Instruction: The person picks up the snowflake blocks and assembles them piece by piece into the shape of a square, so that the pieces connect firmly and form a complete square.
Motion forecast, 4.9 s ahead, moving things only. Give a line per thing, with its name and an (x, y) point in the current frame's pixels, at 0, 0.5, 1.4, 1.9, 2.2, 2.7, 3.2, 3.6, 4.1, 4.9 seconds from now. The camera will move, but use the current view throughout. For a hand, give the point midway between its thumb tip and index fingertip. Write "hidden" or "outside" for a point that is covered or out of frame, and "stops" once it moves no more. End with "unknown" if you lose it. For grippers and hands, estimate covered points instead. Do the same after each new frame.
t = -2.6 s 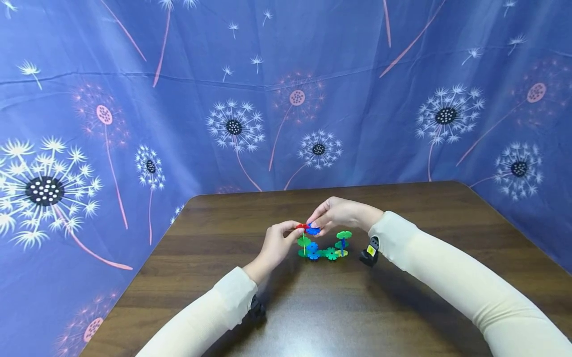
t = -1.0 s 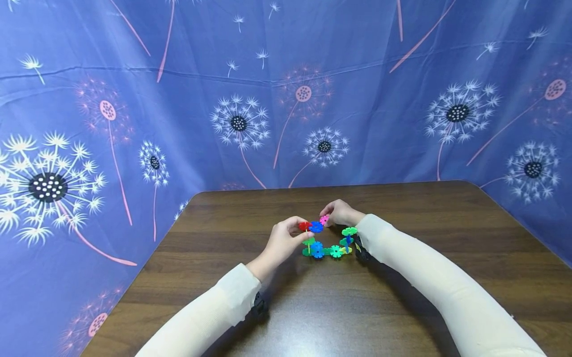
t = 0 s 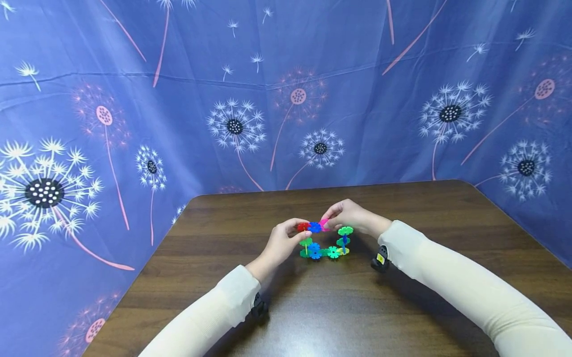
dark blue snowflake block: (315, 227) (313, 227) (310, 230) (311, 230) (311, 232) (307, 229) (305, 231) stops
pink snowflake block: (324, 224) (326, 226) (320, 228) (320, 227) (319, 228) (317, 228) stops
right hand: (329, 227) (331, 229) (326, 230) (326, 230) (326, 232) (325, 232) (322, 223) (319, 234) (318, 249) (322, 238)

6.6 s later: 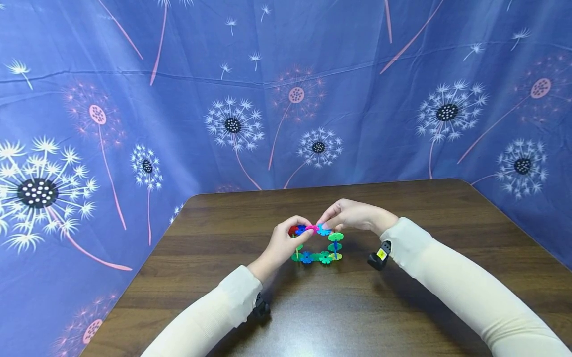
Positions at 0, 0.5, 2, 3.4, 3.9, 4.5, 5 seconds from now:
left hand: (318, 231) (317, 231) (316, 232) (300, 231) (298, 245) (299, 250) (302, 244)
right hand: (325, 229) (324, 228) (338, 228) (338, 230) (341, 234) (343, 244) (345, 239)

